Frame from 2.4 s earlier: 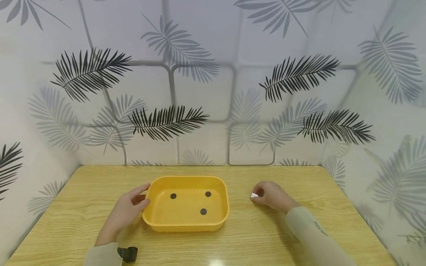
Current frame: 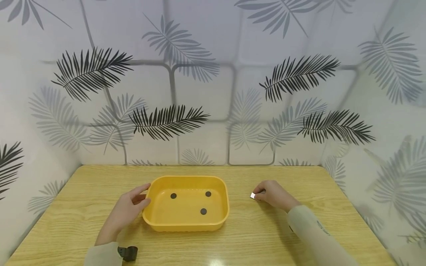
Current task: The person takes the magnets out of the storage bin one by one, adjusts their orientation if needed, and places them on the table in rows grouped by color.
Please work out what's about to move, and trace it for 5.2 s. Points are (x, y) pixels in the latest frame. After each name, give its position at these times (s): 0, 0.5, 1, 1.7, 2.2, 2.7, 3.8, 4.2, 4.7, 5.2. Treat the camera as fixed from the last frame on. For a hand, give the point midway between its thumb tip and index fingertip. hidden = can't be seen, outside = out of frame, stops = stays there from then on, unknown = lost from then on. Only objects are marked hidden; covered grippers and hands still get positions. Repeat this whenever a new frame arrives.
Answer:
right hand: (251, 192) (250, 191) (250, 192) (251, 194) (253, 192) (251, 190) (252, 187) (260, 180) (264, 185) (267, 191)

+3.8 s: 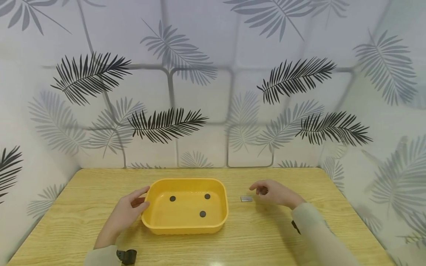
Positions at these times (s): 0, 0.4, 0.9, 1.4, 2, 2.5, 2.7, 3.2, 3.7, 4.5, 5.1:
silver rectangular magnet: hidden (270, 189) (272, 194) (272, 197) (272, 198) (272, 198) (272, 198) (272, 199) hidden hidden (274, 199)
right hand: (251, 189) (259, 182) (263, 187) (266, 193) (266, 194) (267, 194) (267, 194) (268, 195) (261, 184) (230, 180) (215, 186)

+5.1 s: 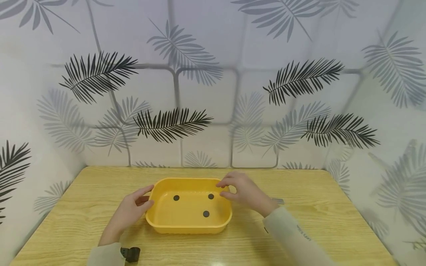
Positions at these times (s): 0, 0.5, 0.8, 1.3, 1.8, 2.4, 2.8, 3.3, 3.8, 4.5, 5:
black round magnet: (206, 214) (206, 214) (206, 214) (206, 214) (206, 214) (203, 213) (203, 211) (204, 207) (209, 202) (228, 198) (242, 202)
right hand: (220, 186) (214, 196) (212, 200) (207, 206) (207, 210) (205, 208) (204, 206) (205, 203) (210, 199) (228, 195) (241, 199)

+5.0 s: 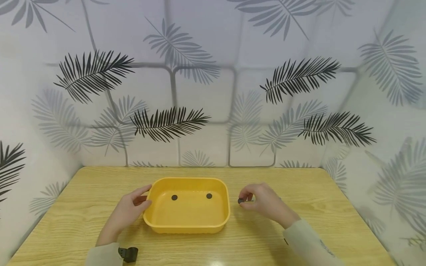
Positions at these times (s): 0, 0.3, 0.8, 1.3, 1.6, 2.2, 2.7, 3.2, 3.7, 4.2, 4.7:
black round magnet: (240, 201) (246, 206) (249, 212) stops
right hand: (239, 198) (244, 201) (247, 207) (246, 209) (246, 208) (235, 195) (221, 186) (205, 187) (189, 189) (182, 194) (175, 198)

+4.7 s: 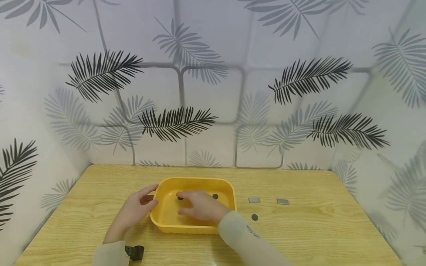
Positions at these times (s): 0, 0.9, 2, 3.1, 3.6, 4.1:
black round magnet: (180, 197) (189, 199) (192, 204) (191, 203) (200, 196) (215, 193)
right hand: (181, 197) (191, 203) (193, 200) (194, 199) (201, 193) (215, 189)

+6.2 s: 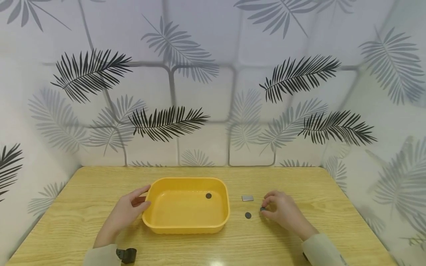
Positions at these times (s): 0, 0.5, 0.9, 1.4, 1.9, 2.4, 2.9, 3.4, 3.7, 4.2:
right hand: (259, 205) (261, 209) (261, 210) (260, 199) (248, 188) (226, 184) (213, 187) (201, 193) (196, 195) (185, 197)

